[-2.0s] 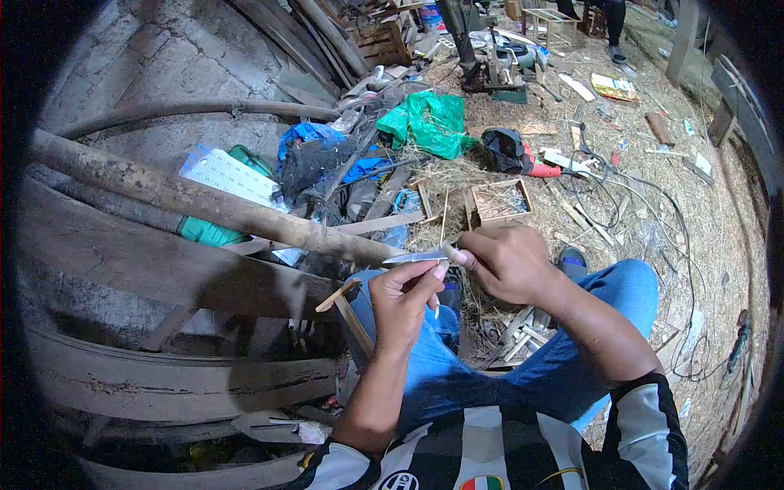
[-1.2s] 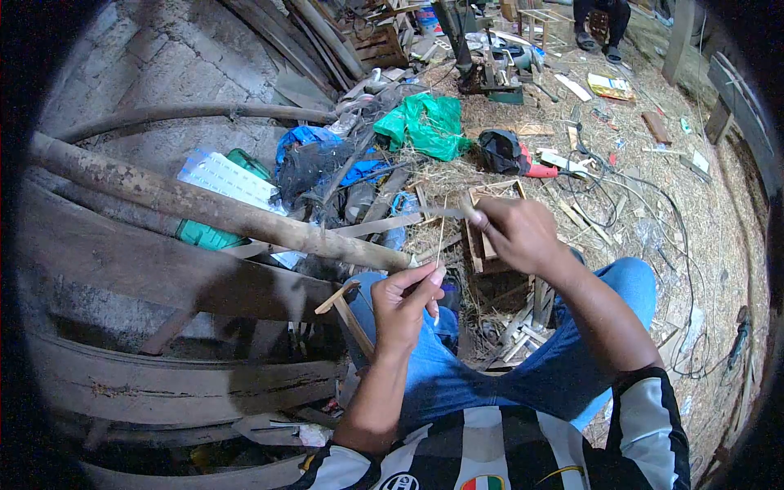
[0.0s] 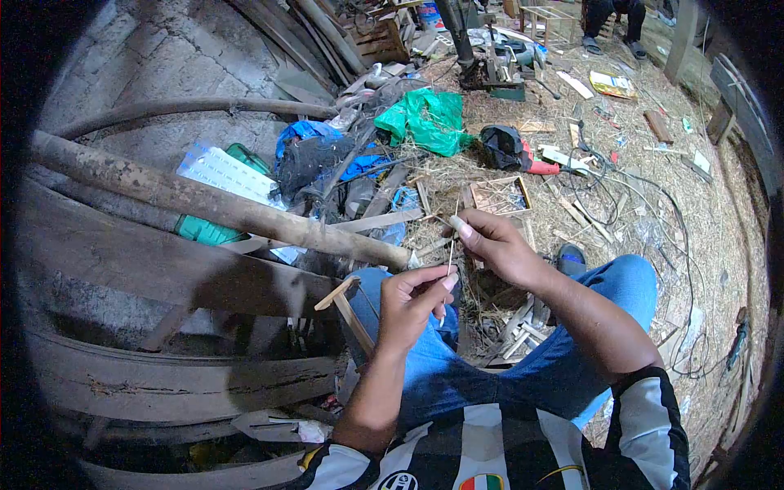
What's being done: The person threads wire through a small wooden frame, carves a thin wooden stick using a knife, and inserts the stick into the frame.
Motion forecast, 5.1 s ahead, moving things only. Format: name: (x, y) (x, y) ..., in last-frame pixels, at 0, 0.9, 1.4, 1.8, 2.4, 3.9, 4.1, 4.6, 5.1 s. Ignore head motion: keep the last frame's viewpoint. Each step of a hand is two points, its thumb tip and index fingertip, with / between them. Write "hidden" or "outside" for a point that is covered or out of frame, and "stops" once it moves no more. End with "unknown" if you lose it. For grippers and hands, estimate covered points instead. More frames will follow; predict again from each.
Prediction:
black-handled knife: (454, 228) (436, 263) (445, 241) (438, 253) (448, 223) (483, 194) (478, 188) (465, 212) (453, 255)
thin wooden stick: (451, 257) (437, 253) (434, 249) (437, 246) (427, 254) (445, 263) (462, 256) (445, 249) (444, 246)
left hand: (449, 277)/(451, 268) (437, 272)/(437, 265) (437, 263)/(434, 255) (436, 266)/(435, 259) (429, 268)/(428, 261) (437, 245)/(450, 247) (464, 263)/(471, 259) (447, 264)/(451, 255) (440, 265)/(447, 255)
right hand: (457, 229)/(447, 232) (459, 263)/(464, 252) (463, 244)/(470, 237) (456, 255)/(463, 248) (463, 226)/(471, 224) (455, 224)/(459, 226) (451, 221)/(459, 227) (479, 215)/(487, 218) (479, 263)/(480, 247)

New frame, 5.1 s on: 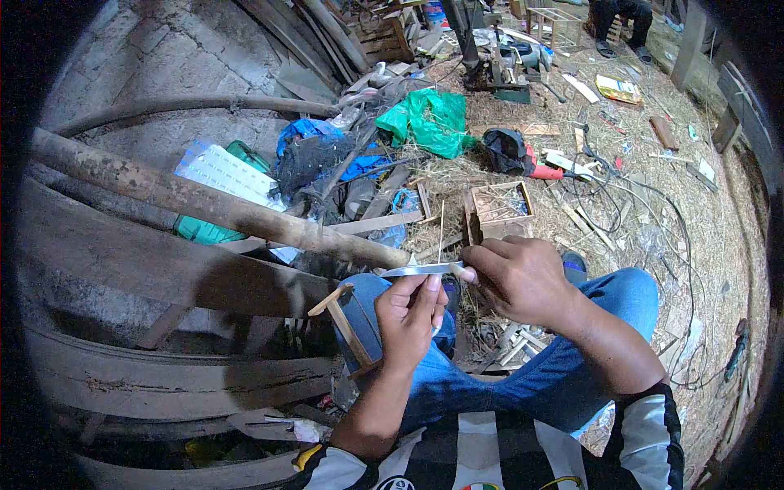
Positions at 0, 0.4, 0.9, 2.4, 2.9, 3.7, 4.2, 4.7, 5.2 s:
black-handled knife: (448, 268) (458, 248) (468, 227) (458, 230) (471, 213) (480, 211) (448, 268) (440, 278) (453, 257)
thin wooden stick: (440, 258) (439, 267) (441, 270) (438, 274) (459, 275) (462, 272) (444, 260) (441, 266) (441, 270)
left hand: (435, 279)/(442, 268) (436, 281)/(443, 271) (437, 284)/(444, 275) (435, 284)/(444, 277) (456, 287)/(467, 283) (462, 289)/(469, 281) (443, 282)/(447, 274) stops
right hand: (475, 278)/(477, 260) (482, 258)/(483, 245) (488, 238)/(487, 227) (478, 239)/(486, 235) (456, 244)/(473, 257) (481, 215)/(486, 224) (466, 270)/(481, 260) (456, 280)/(469, 271) (465, 256)/(483, 254)

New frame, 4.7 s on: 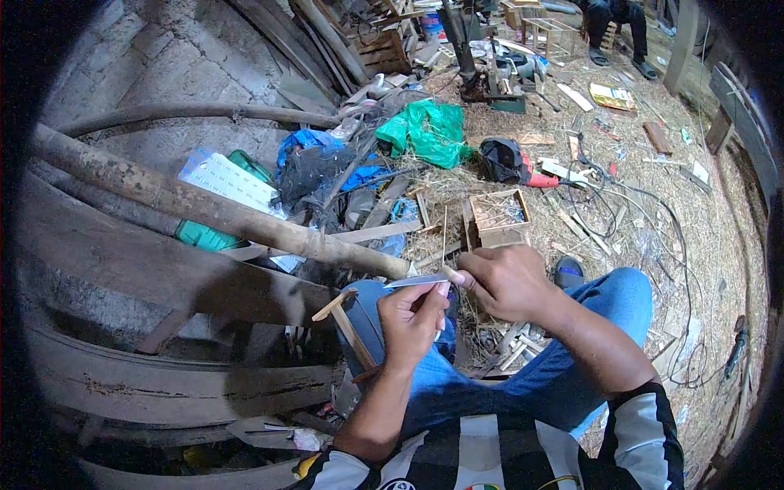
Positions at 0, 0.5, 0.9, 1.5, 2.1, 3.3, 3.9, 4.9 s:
black-handled knife: (443, 278) (455, 259) (447, 265) (481, 205) (446, 269) (446, 268) (447, 263) (463, 228)
thin wooden stick: (443, 267) (444, 271) (443, 273) (460, 279) (440, 265) (441, 268) (441, 270) (439, 276)
left hand: (445, 286)/(445, 272) (446, 288)/(445, 275) (447, 289)/(447, 277) (461, 296)/(465, 284) (440, 284)/(443, 269) (440, 286)/(444, 269) (440, 289)/(439, 270) (437, 294)/(440, 276)
right hand: (458, 280)/(470, 271) (467, 257)/(483, 256) (465, 257)/(476, 255) (463, 239)/(470, 245) (465, 273)/(473, 264) (465, 267)/(475, 263) (462, 263)/(477, 261) (475, 233)/(483, 234)

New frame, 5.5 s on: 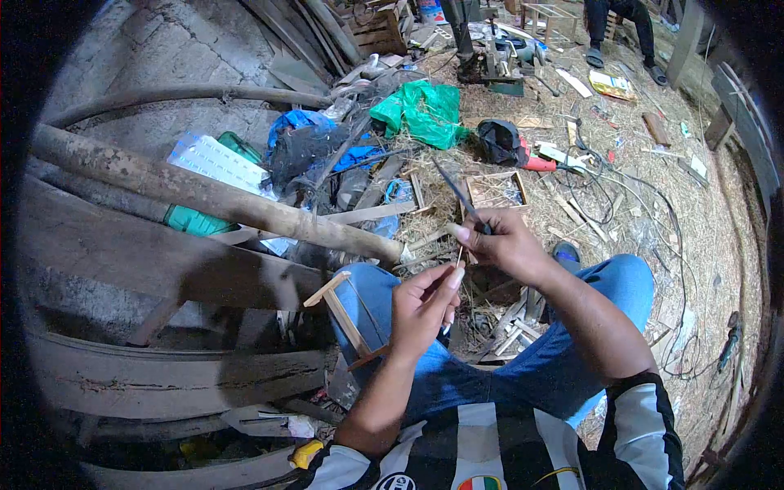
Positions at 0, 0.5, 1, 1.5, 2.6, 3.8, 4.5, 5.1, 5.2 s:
black-handled knife: (466, 205) (449, 255) (448, 254) (453, 236) (449, 243) (454, 229) (473, 224) (444, 256) (445, 257)
thin wooden stick: (457, 265) (440, 268) (441, 267) (432, 266) (435, 266) (435, 268) (456, 272) (439, 268) (439, 268)
left hand: (459, 278)/(462, 265) (444, 278)/(440, 252) (442, 279)/(444, 254) (433, 274)/(435, 246) (438, 276)/(438, 244) (438, 280)/(439, 250) (458, 284)/(458, 260) (438, 271)/(443, 248) (439, 270)/(444, 248)
right hand: (455, 229)/(465, 244) (467, 257)/(478, 252) (469, 259)/(480, 249) (468, 238)/(483, 239) (465, 247)/(477, 243) (469, 237)/(483, 235) (455, 246)/(464, 247) (464, 259)/(476, 254) (463, 263)/(475, 255)

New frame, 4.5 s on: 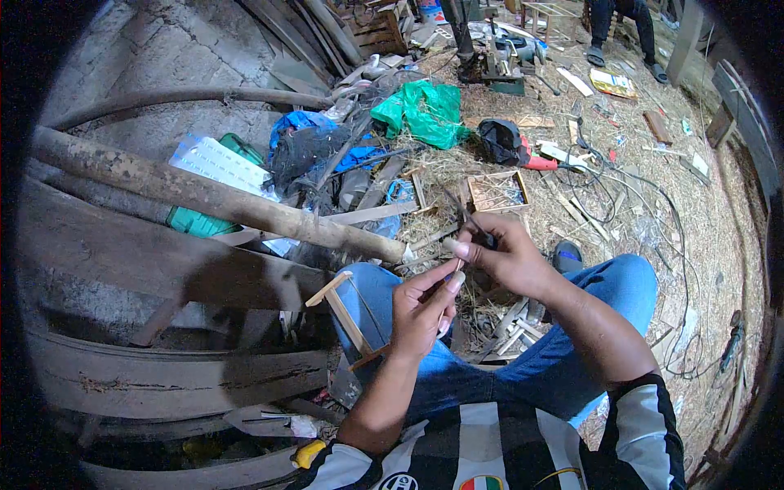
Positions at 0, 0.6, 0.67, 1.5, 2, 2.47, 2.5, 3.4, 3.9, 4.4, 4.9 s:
black-handled knife: (472, 224) (444, 256) (444, 257) (471, 213) (462, 217) (466, 209) (466, 208) (493, 230) (500, 231) stops
thin wooden stick: (456, 272) (439, 268) (439, 268) (440, 265) (438, 262) (408, 265) (405, 265) (435, 252) (430, 247) (404, 265) (385, 295)
left hand: (458, 283)/(458, 260) (438, 271)/(442, 248) (439, 270)/(444, 248) (439, 276)/(443, 253) (436, 271)/(442, 250) (408, 262)/(415, 254) (406, 261)/(412, 255) (438, 251)/(434, 247) (436, 250)/(430, 247) (406, 271)/(402, 261) (320, 289)/(313, 280)
right hand: (454, 246)/(464, 247) (463, 259)/(476, 253) (462, 262)/(475, 254) (483, 219)/(497, 223) (475, 223)/(490, 226) (474, 218)/(483, 205) (474, 217)/(483, 205) (506, 234)/(497, 229) (474, 210)/(479, 203) (393, 242)/(401, 250) (368, 282)/(375, 283)

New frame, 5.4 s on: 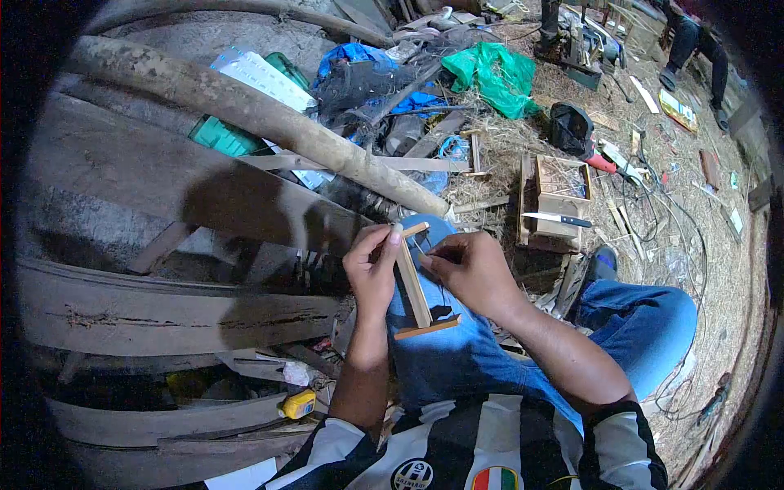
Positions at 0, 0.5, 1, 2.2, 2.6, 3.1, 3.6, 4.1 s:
thin wooden stick: (435, 267) (432, 266) (430, 264) (422, 305) (433, 304) (438, 306) (441, 319) (444, 318)
small wooden frame: (412, 282) (412, 281) (413, 281) (405, 314) (416, 322) stops
left hand: (396, 235)/(394, 229) (397, 233)/(394, 228) (396, 233)/(395, 229) (388, 291)/(376, 276) (400, 272)/(404, 263) (411, 270)/(413, 265) stops
right hand: (426, 261)/(433, 259) (424, 260)/(432, 256) (422, 258)/(431, 258) (430, 303)/(428, 297) (430, 301)/(436, 301) (432, 294)/(441, 298) stops

